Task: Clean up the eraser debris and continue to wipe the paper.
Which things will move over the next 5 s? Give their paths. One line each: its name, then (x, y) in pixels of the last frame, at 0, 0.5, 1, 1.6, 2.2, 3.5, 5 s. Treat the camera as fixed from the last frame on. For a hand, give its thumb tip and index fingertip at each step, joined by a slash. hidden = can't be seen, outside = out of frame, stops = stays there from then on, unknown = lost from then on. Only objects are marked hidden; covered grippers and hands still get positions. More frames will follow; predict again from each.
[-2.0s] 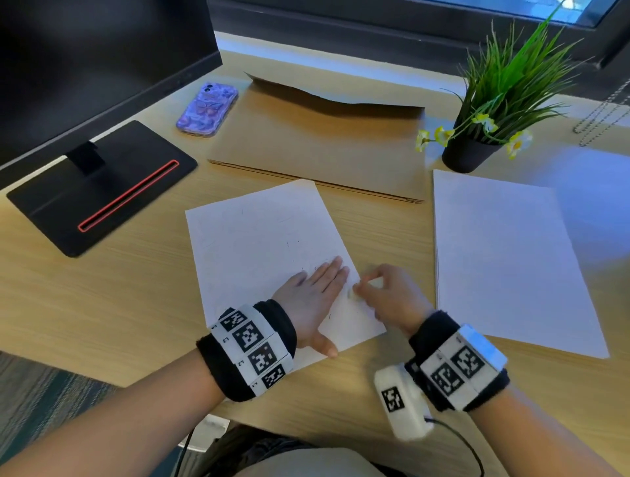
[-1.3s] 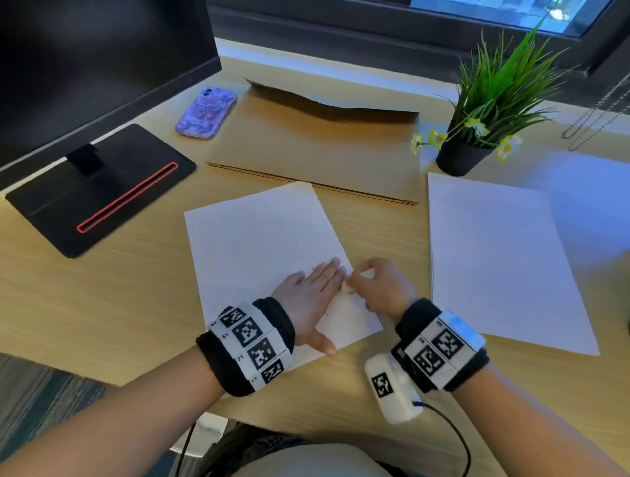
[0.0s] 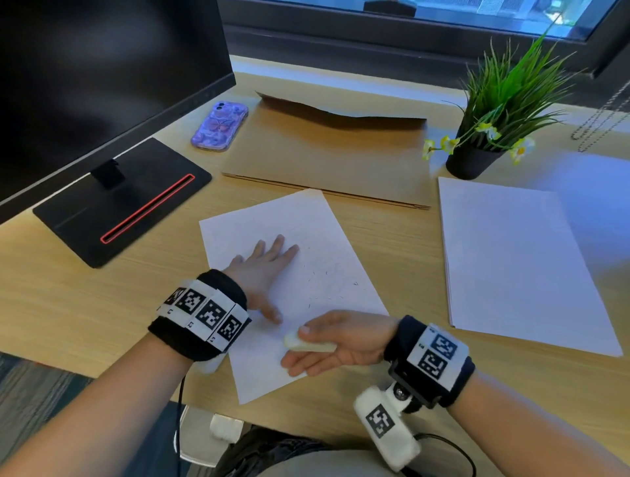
white eraser: (308, 344) (317, 311) (341, 310) (389, 258) (398, 253) (367, 311) (340, 311)
left hand: (281, 322)/(293, 243) (279, 323)/(295, 245) (280, 322)/(294, 244) (279, 321)/(294, 244) (283, 321)/(295, 243) (330, 353)/(370, 286) (317, 322)/(329, 245)
right hand: (296, 322)/(283, 346) (308, 292)/(294, 308) (326, 290)/(315, 310) (388, 248)/(374, 258) (395, 253)/(388, 255) (367, 307)/(355, 295) (334, 308)/(338, 305)

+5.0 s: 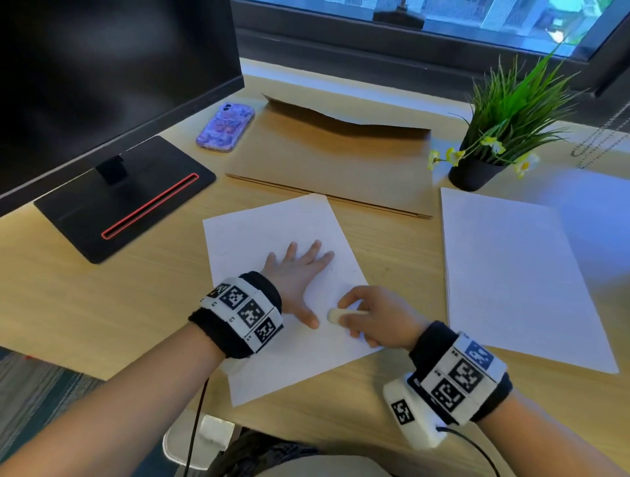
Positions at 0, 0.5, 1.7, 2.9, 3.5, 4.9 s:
white eraser: (340, 317) (335, 290) (325, 300) (324, 282) (326, 310) (334, 312)
left hand: (316, 327)/(331, 250) (314, 330)/(325, 249) (314, 331)/(319, 246) (313, 328)/(319, 245) (311, 329)/(333, 252) (312, 329)/(319, 244)
right hand: (333, 313)/(338, 311) (335, 280)/(330, 281) (325, 290)/(321, 297) (325, 270)/(323, 277) (325, 302)/(323, 307) (335, 303)/(335, 308)

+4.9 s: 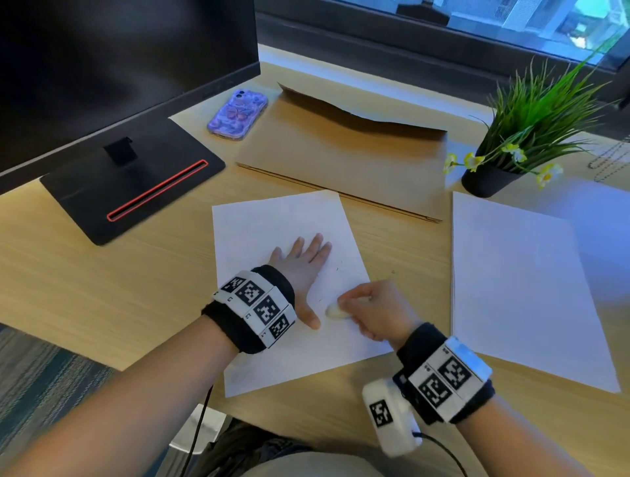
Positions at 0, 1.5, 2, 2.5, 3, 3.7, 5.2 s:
white eraser: (338, 311) (333, 294) (333, 290) (342, 270) (367, 266) (341, 316) (330, 318)
white paper sheet with pencil marks: (295, 285) (295, 285) (295, 285) (295, 289) (287, 295) stops
left hand: (314, 326)/(326, 241) (317, 329)/(325, 246) (318, 329)/(324, 246) (318, 330)/(326, 245) (304, 343)/(332, 266) (328, 338)/(334, 253) (326, 343)/(338, 248)
right hand: (339, 302)/(339, 308) (333, 286)/(335, 292) (330, 281)/(334, 289) (341, 257)/(345, 266) (365, 258)/(373, 262) (338, 307)/(338, 312) (324, 310)/(327, 318)

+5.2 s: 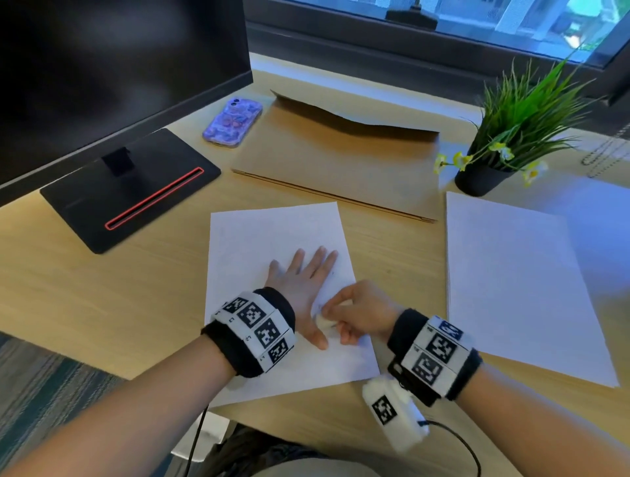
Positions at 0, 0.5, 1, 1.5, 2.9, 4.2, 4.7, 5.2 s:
white eraser: (326, 320) (349, 316) (344, 277) (346, 283) (353, 285) (359, 298) (364, 313) (365, 299)
left hand: (323, 345)/(333, 250) (335, 333)/(337, 257) (335, 334)/(337, 256) (335, 335)/(334, 256) (346, 329)/(340, 252) (342, 335)/(342, 252) stops
right hand: (320, 312)/(323, 319) (347, 305)/(347, 310) (344, 264)/(343, 270) (347, 271)/(346, 278) (353, 280)/(352, 277) (357, 286)/(356, 289) (360, 303)/(361, 307) (364, 290)/(362, 292)

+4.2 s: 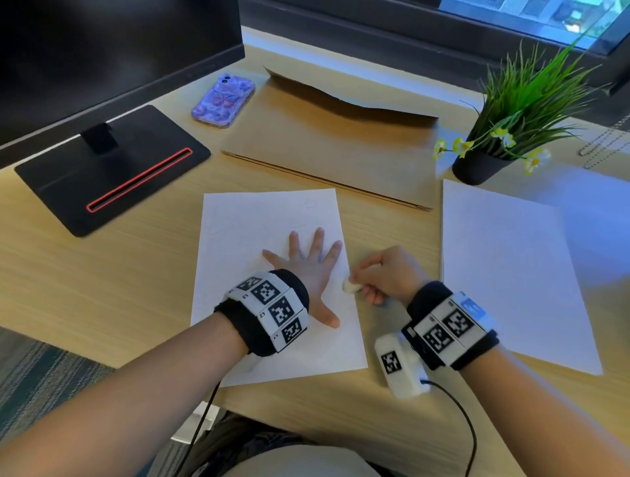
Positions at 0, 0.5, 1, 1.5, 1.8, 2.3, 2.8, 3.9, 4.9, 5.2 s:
white eraser: (352, 286) (357, 302) (358, 287) (332, 301) (336, 261) (328, 290) (330, 273) (322, 275) (317, 284) (326, 261)
left hand: (334, 323)/(336, 239) (335, 325)/(336, 241) (335, 323)/(336, 239) (317, 307)/(320, 231) (319, 308)/(320, 230) (320, 309)/(321, 229) (320, 307)/(321, 228) (321, 307)/(322, 228) (298, 295)/(307, 220) (297, 305)/(309, 224)
right hand: (350, 275)/(350, 277) (353, 292)/(354, 296) (358, 278)/(355, 281) (331, 293)/(334, 296) (335, 252)/(340, 258) (323, 284)/(333, 283) (328, 263)/(337, 266) (319, 264)/(325, 271) (313, 281)/(319, 276) (324, 252)/(323, 256)

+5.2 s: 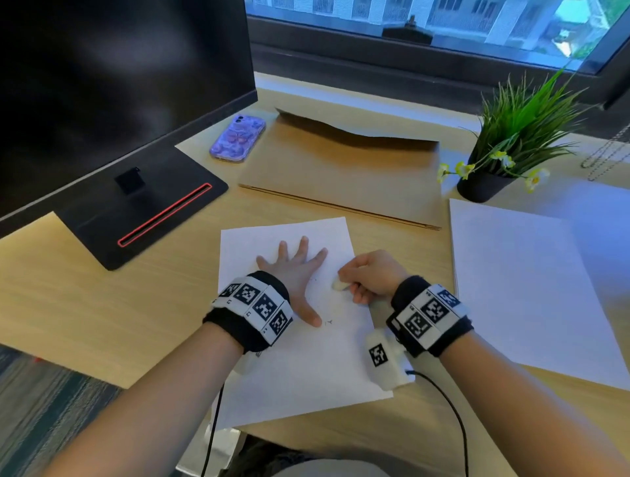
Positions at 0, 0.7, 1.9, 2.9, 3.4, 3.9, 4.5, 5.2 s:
white eraser: (342, 283) (328, 307) (328, 282) (320, 301) (322, 273) (314, 300) (326, 272) (317, 268)
left hand: (316, 327)/(323, 248) (316, 326)/(321, 246) (318, 325)/(317, 245) (320, 324)/(311, 243) stops
right hand: (339, 274)/(339, 278) (327, 294)/(328, 299) (327, 272)/(327, 276) (317, 294)/(316, 295) (321, 266)/(321, 270) (312, 294)/(313, 301) (323, 267)/(326, 270) (317, 256)/(318, 266)

